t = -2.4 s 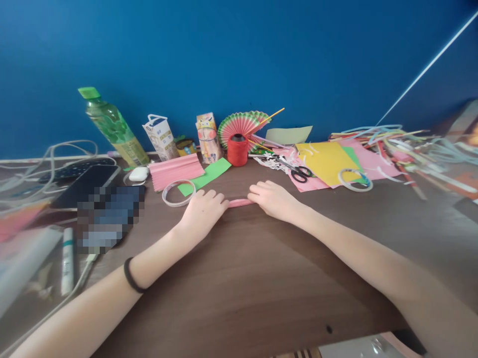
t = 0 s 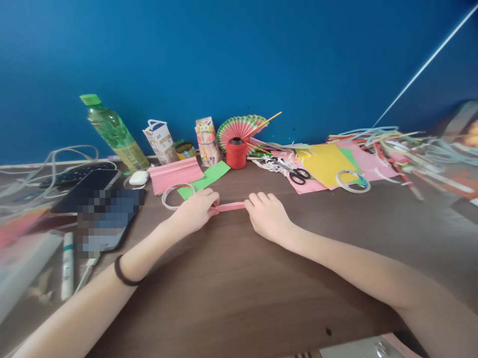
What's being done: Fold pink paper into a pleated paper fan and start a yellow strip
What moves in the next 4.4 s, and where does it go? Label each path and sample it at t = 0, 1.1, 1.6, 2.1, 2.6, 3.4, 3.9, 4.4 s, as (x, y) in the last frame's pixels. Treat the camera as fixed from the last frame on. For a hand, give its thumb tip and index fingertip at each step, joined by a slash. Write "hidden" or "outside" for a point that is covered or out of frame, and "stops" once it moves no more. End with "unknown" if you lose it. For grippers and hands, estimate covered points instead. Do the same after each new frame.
pleated pink paper with green edge: (232, 207) (239, 199) (234, 205) (235, 202) (241, 179) (244, 182) stops
white tape roll: (178, 196) (178, 196) (178, 196) (178, 196) (195, 194) (227, 190) (232, 191) (227, 195)
left hand: (216, 209)/(215, 211) (224, 200)/(220, 211) (222, 208)/(218, 218) (220, 206)/(217, 216) (197, 193)/(187, 188) (231, 199)/(233, 193) (236, 207)/(236, 183) (236, 209)/(239, 191)
right hand: (253, 210)/(250, 209) (248, 199)/(244, 197) (251, 200)/(252, 207) (253, 199)/(246, 201) (263, 180)/(259, 181) (249, 198)/(239, 182) (244, 204)/(237, 181) (243, 206)/(229, 187)

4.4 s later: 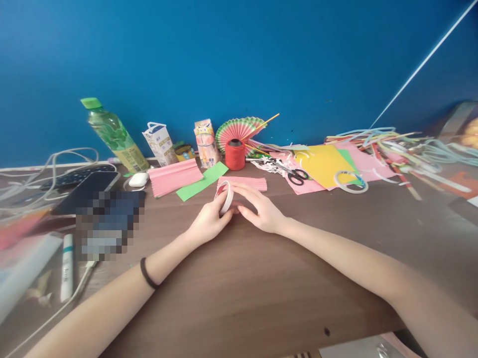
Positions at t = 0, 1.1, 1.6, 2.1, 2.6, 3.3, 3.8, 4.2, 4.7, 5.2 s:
left hand: (234, 210)/(237, 192) (234, 208)/(238, 203) (234, 209)/(237, 202) (234, 209)/(237, 202) (235, 209)/(237, 200) (235, 209)/(237, 200) (236, 210)/(237, 199) (233, 209)/(238, 199) (235, 206)/(234, 207) (231, 203)/(233, 200)
right hand: (241, 207)/(227, 188) (246, 207)/(229, 191) (246, 207)/(231, 192) (246, 206)/(230, 192) (246, 207)/(234, 196) (248, 208)/(233, 194) (247, 207)/(242, 198) (245, 203)/(231, 195) (239, 199)/(236, 199) (238, 203)/(237, 202)

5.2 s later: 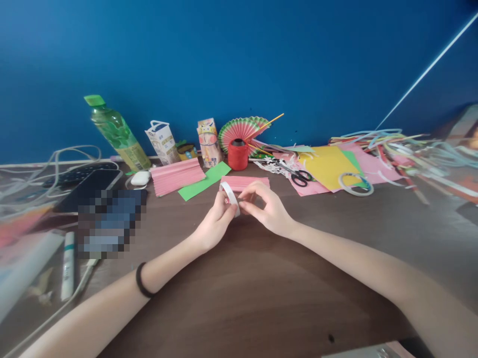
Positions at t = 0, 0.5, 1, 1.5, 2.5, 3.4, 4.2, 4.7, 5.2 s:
white tape roll: (229, 197) (229, 198) (230, 197) (231, 196) (231, 196) (226, 195) (226, 192) (228, 191) (223, 189)
left hand: (235, 203)/(236, 201) (238, 206)/(238, 202) (235, 207)/(236, 208) (235, 209)/(237, 209) (238, 210)/(240, 203) (235, 210)/(237, 192) (231, 198)/(230, 180) (231, 207)/(230, 179) (228, 194)/(226, 180)
right hand: (241, 203)/(241, 202) (242, 205)/(242, 206) (240, 208)/(243, 208) (242, 209)/(243, 212) (243, 208)/(243, 212) (243, 209)/(240, 212) (244, 210)/(241, 211) (242, 212)/(239, 212) (237, 225)/(235, 228)

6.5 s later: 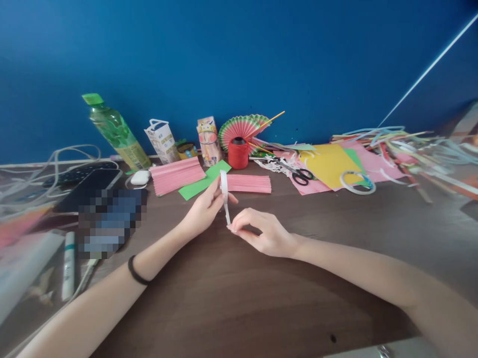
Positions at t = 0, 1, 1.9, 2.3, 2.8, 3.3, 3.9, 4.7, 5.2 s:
pleated pink paper with green edge: (246, 184) (246, 184) (246, 184) (246, 184) (250, 177) (241, 177) (243, 189) (238, 183) (236, 179)
white tape roll: (224, 187) (235, 196) (194, 186) (198, 192) stops
strip of white tape: (228, 214) (241, 209) (248, 228) (254, 226) (255, 227) (251, 224) (254, 225) (235, 207) (250, 188)
left hand: (226, 195)/(226, 172) (230, 200)/(242, 191) (210, 197)/(215, 191) (234, 198)/(234, 177) (241, 185)/(240, 186) (236, 194)/(234, 189) (244, 197)/(247, 197) unknown
right hand: (238, 232)/(236, 235) (247, 202)/(252, 201) (245, 205)/(247, 203) (244, 203)/(248, 202) (245, 204)/(247, 203) (244, 200)/(247, 199) (245, 199)/(247, 198) (246, 208)/(240, 190) (249, 191)/(254, 165)

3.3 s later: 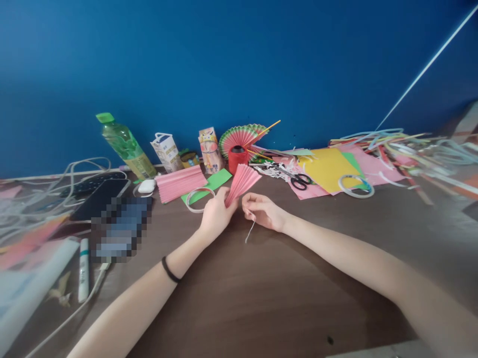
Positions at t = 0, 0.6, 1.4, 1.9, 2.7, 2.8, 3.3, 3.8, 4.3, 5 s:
pleated pink paper with green edge: (239, 186) (239, 198) (236, 192) stops
strip of white tape: (250, 230) (253, 230) (235, 214) (248, 195) (243, 195) stops
left hand: (236, 201)/(235, 196) (243, 204)/(247, 203) unknown
right hand: (244, 206)/(246, 206) (244, 205)/(246, 205) (245, 215)/(239, 198) (248, 198)/(251, 174) (246, 201)/(251, 176) (246, 201)/(250, 174) (246, 202)/(250, 170) (243, 199)/(243, 184) (242, 200)/(243, 189) (243, 200)/(246, 188)

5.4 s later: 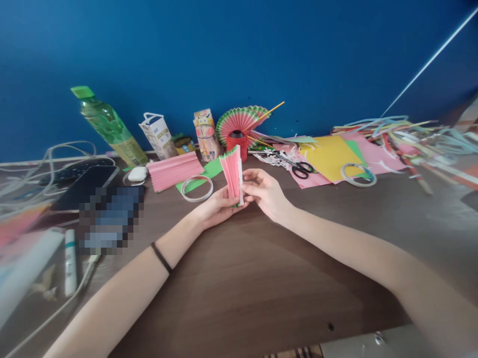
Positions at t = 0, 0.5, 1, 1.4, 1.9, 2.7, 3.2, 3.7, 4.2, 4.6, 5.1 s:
left hand: (243, 200)/(245, 188) (243, 200)/(245, 188) (243, 200)/(244, 186) (243, 199)/(245, 186) (243, 201)/(246, 185) (244, 201)/(245, 187) (243, 201)/(244, 186) (241, 199)/(243, 183) (242, 200)/(244, 184) (241, 203)/(244, 187) (240, 212)/(242, 196)
right hand: (241, 188)/(246, 175) (241, 187)/(246, 176) (241, 188)/(247, 176) (241, 188)/(247, 177) (242, 189)/(247, 176) (241, 189)/(247, 176) (242, 191)/(248, 175) (242, 200)/(250, 170) (241, 202)/(246, 173) (242, 195)/(248, 173) (239, 190)/(250, 173)

